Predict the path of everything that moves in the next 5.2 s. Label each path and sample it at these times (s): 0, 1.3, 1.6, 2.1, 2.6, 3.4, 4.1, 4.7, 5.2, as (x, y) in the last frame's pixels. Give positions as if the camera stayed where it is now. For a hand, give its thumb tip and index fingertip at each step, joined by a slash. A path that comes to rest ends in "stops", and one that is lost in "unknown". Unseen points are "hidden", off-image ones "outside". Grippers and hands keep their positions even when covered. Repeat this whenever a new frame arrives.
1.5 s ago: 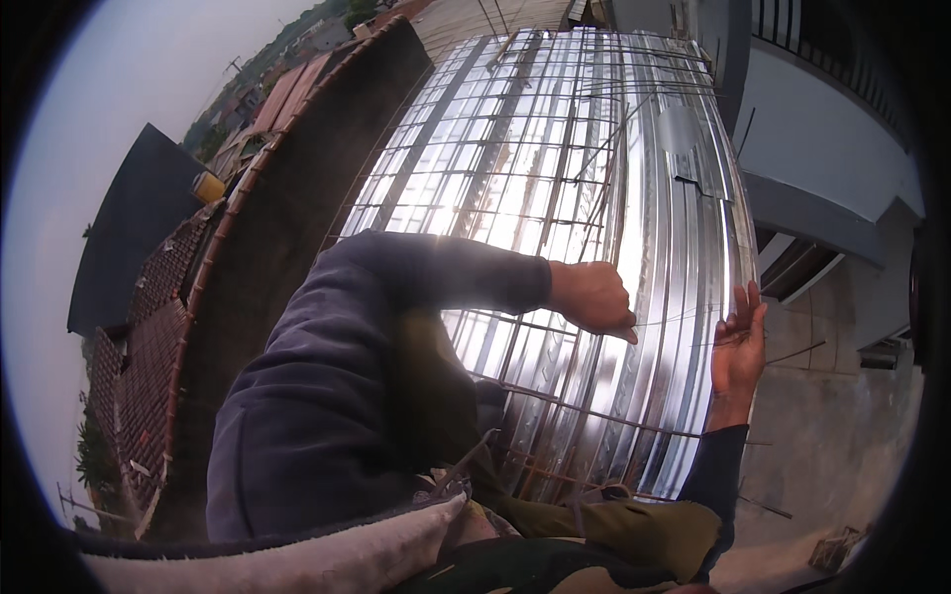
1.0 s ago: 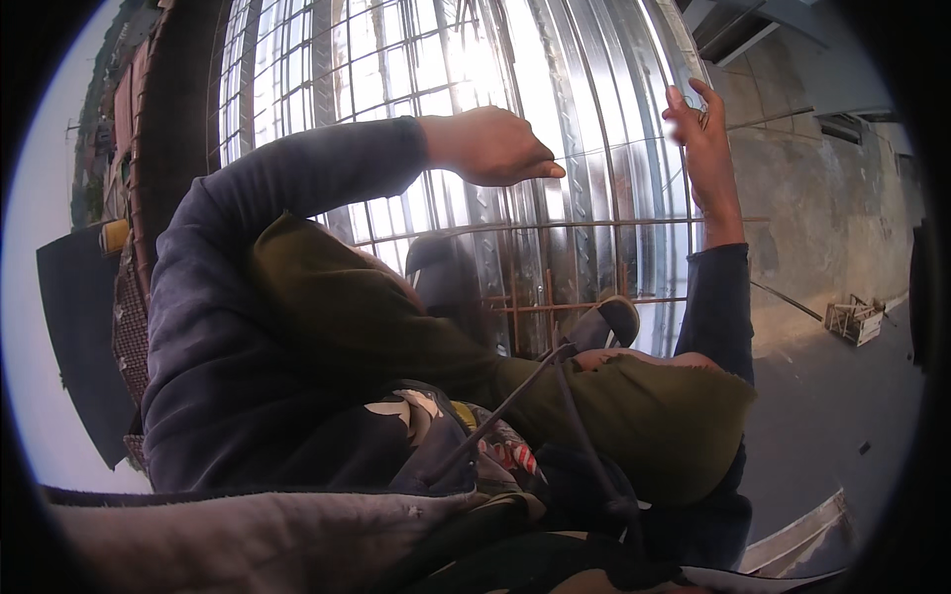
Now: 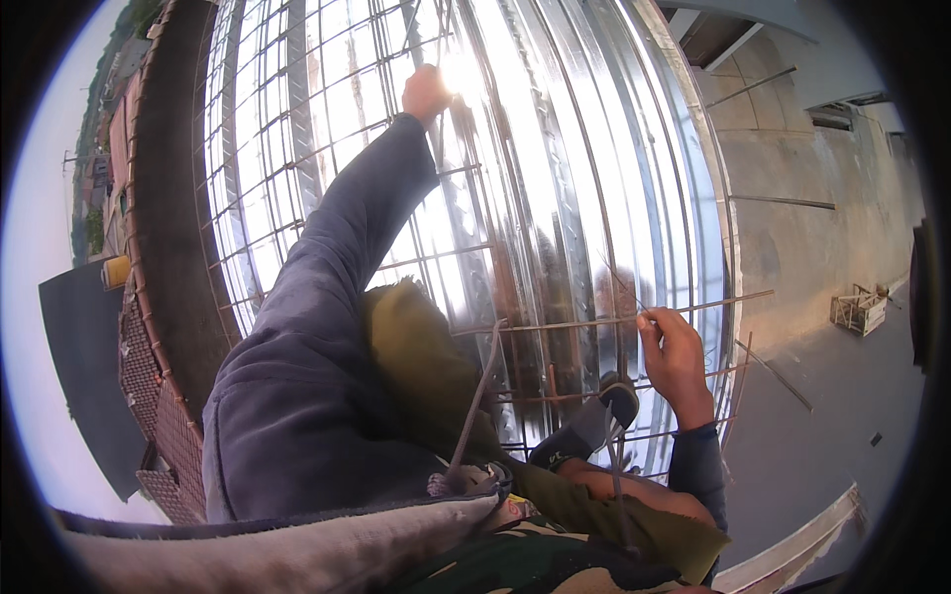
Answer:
thin steel rebar rod: (443, 59) (606, 189) (613, 194) (582, 219) (614, 213) (640, 200) (604, 163) (639, 250) (639, 250)
left hand: (450, 69)/(441, 78) (448, 244)/(450, 234) (451, 241)/(455, 230) (416, 198)/(416, 187) (481, 239)/(483, 229) (467, 235)/(463, 227) (460, 231)/(448, 207) (705, 249)/(694, 267) (610, 131)/(603, 159)
right hand: (645, 321)/(647, 319) (661, 268)/(665, 250) (646, 207)/(646, 185) (646, 219)/(644, 209) (640, 222)/(640, 210) (658, 259)/(659, 261) (664, 278)/(665, 274) (695, 281)/(675, 264) (603, 492)/(619, 497)

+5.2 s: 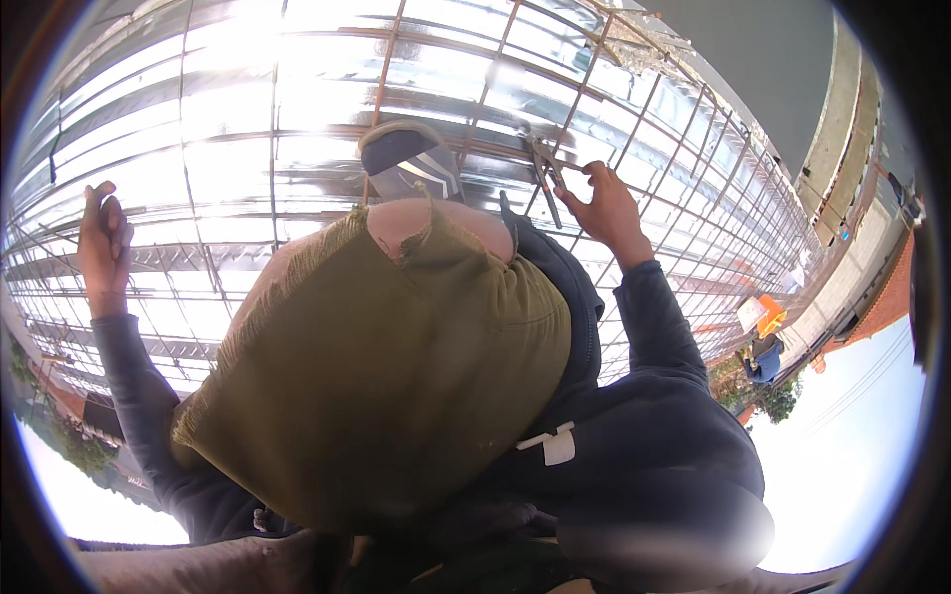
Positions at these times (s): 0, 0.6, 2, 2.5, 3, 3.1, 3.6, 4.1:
pincer pliers with black and orange handles: (544, 171) (597, 43) outside outside outside outside outside outside
left hand: (89, 192)/(111, 186) (132, 192)/(160, 193) (127, 258)/(155, 256) (131, 260)/(157, 261) (126, 253)/(153, 253) (130, 261)/(156, 262) (127, 273)/(154, 275) (133, 256)/(160, 260)
right hand: (560, 190)/(588, 171) (603, 91)/(588, 59) outside outside outside outside outside outside

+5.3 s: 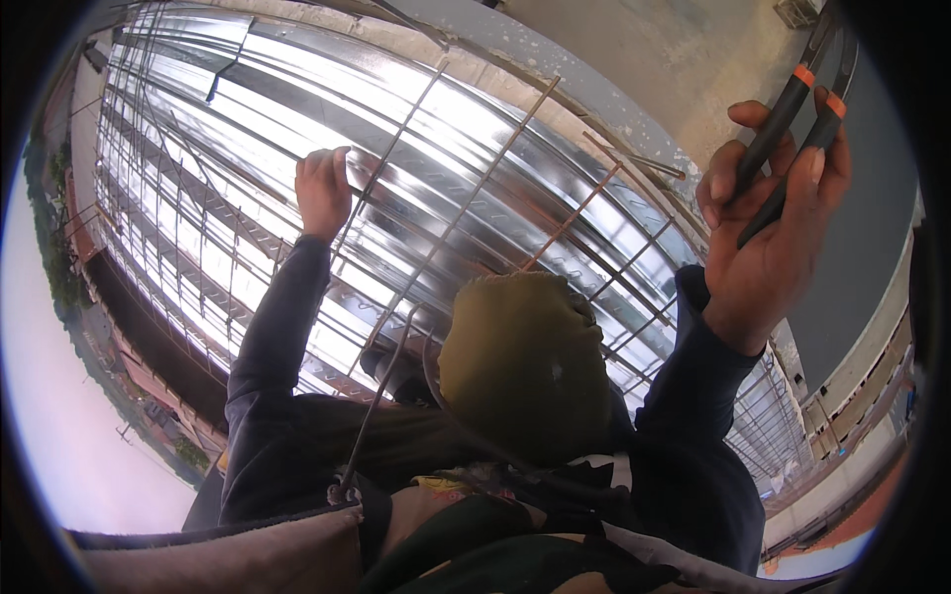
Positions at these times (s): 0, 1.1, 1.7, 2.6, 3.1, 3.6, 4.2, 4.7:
pincer pliers with black and orange handles: (816, 92) outside outside (610, 5) (567, 140) (547, 261) (495, 287) (495, 287)
left hand: (343, 155)/(346, 154) (385, 114)/(387, 88) (386, 115)/(387, 90) (381, 115)/(382, 89) (383, 116)/(384, 91) (379, 111)/(378, 85) (294, 220)/(300, 218) (341, 247)/(335, 241)
right hand: (821, 150)/(816, 89) (661, 11)/(675, 9) (656, 6)/(668, 4) (615, 48)/(626, 42) (582, 182)/(603, 139) (574, 300)/(584, 278) (408, 149)/(402, 144) (407, 142)/(404, 143)

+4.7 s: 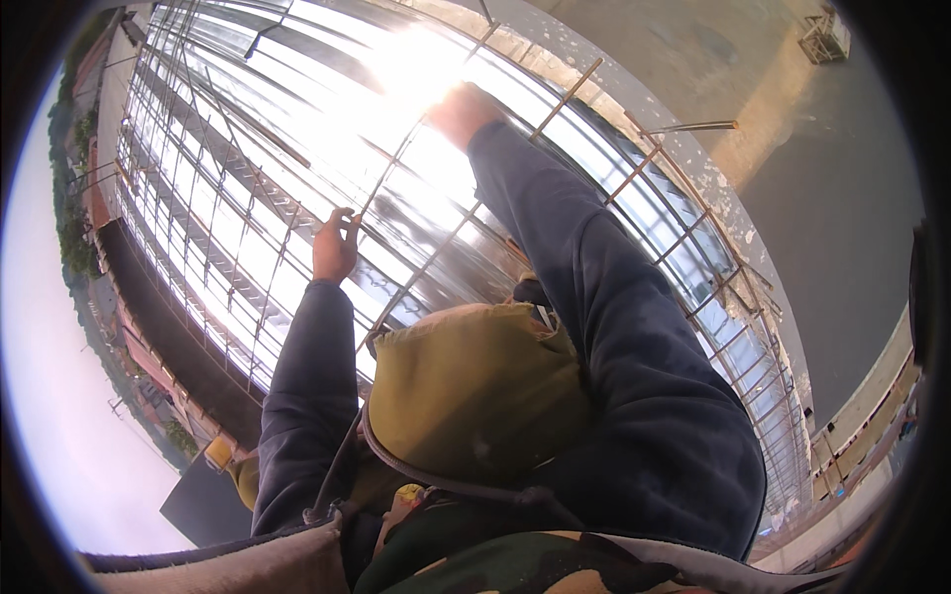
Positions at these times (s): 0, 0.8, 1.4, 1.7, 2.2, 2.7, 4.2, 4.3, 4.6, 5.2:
thin steel rebar rod: (416, 129) (404, 130) (358, 176) (366, 171) (403, 147) (396, 167) (418, 108) (410, 118) (408, 133) (403, 131)
thin tie wire: hidden hidden (412, 68) hidden hidden hidden hidden hidden (410, 226) (380, 223)
left hand: (358, 218)/(351, 212) (326, 192)/(329, 197) (294, 244)/(298, 225) (344, 245)/(341, 233) (353, 250)/(349, 238) (357, 242)/(356, 237) (354, 237)/(358, 236) (352, 240)/(358, 239) (356, 233)/(363, 231) (353, 237)/(357, 232)
right hand: (441, 113)/(438, 115) (434, 116)/(431, 106) (436, 3)/(413, 18) (341, 123)/(367, 109) (402, 167)/(411, 153) (396, 174)/(400, 149) unknown

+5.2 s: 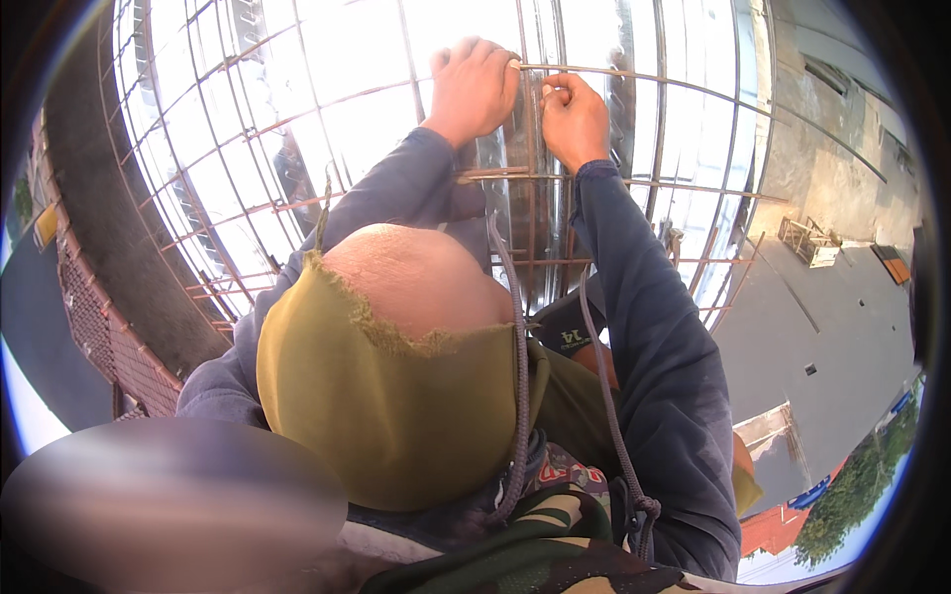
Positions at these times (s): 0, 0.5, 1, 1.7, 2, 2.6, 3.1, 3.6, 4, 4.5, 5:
pincer pliers with black and orange handles: (669, 265) (669, 265) (669, 265) (669, 265) (669, 265) (669, 265) (667, 265) (706, 241) (651, 92) (580, 68) (552, 53)
thin steel rebar rod: (698, 88) (697, 88) (698, 89) (699, 91) (697, 90) (717, 98) (718, 97) (707, 93) (717, 103) (706, 95) (688, 80)
thin tie wire: (545, 83) (540, 82) (548, 76) (533, 56) (543, 72) hidden hidden hidden hidden hidden hidden
left hand: (513, 67)/(508, 62) (517, 66)/(513, 62) (519, 68)/(516, 64) (530, 73)/(523, 67) (536, 71)/(523, 66) (516, 71)/(513, 65) (512, 76)/(513, 67) (504, 75)/(504, 62) (510, 75)/(511, 66) (508, 76)/(510, 68) (519, 75)/(520, 68)
right hand: (549, 91)/(546, 87) (551, 89)/(549, 89) (554, 84)/(558, 86) (541, 45)/(552, 42) (555, 98)/(562, 94) (661, 130)/(667, 138) (665, 272)/(673, 260) (703, 271)/(708, 270) (676, 113)/(679, 108) (619, 96)/(621, 73) (620, 89)/(612, 60)

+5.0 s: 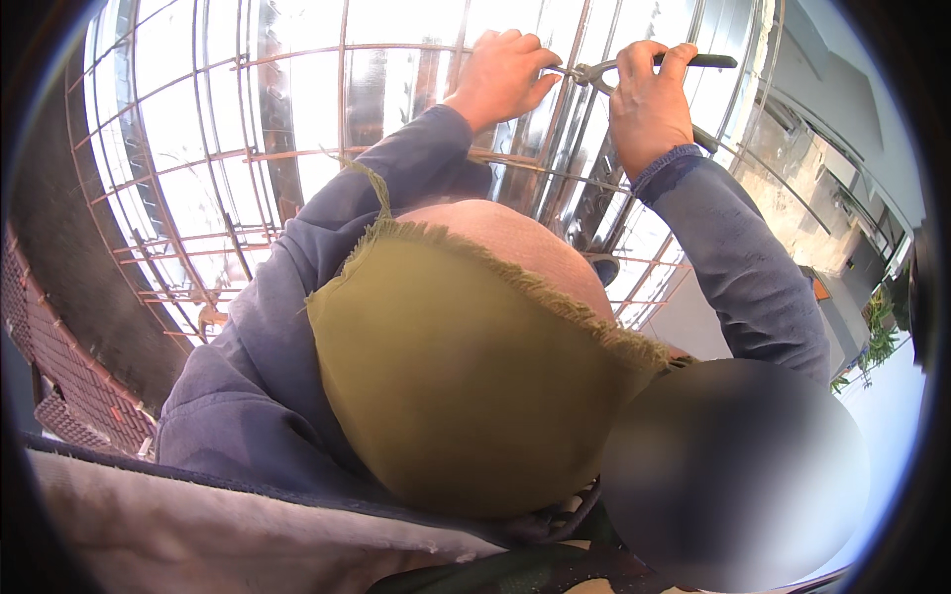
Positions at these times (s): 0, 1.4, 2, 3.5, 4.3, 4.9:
pincer pliers with black and orange handles: (621, 77) (580, 91) (610, 138) (630, 156) (618, 162) (643, 147)
thin steel rebar rod: (710, 132) (692, 106) (700, 105) stops
left hand: (551, 73)/(554, 67) (544, 84)/(556, 67) (604, 136)/(608, 124) (612, 171)/(622, 162) (615, 164)/(611, 159) (646, 159)/(657, 148)
right hand: (651, 120)/(649, 93) (598, 141)/(610, 147) (593, 187)/(638, 162) (639, 201)/(657, 197) (605, 205)/(634, 208) (664, 177)/(670, 182)

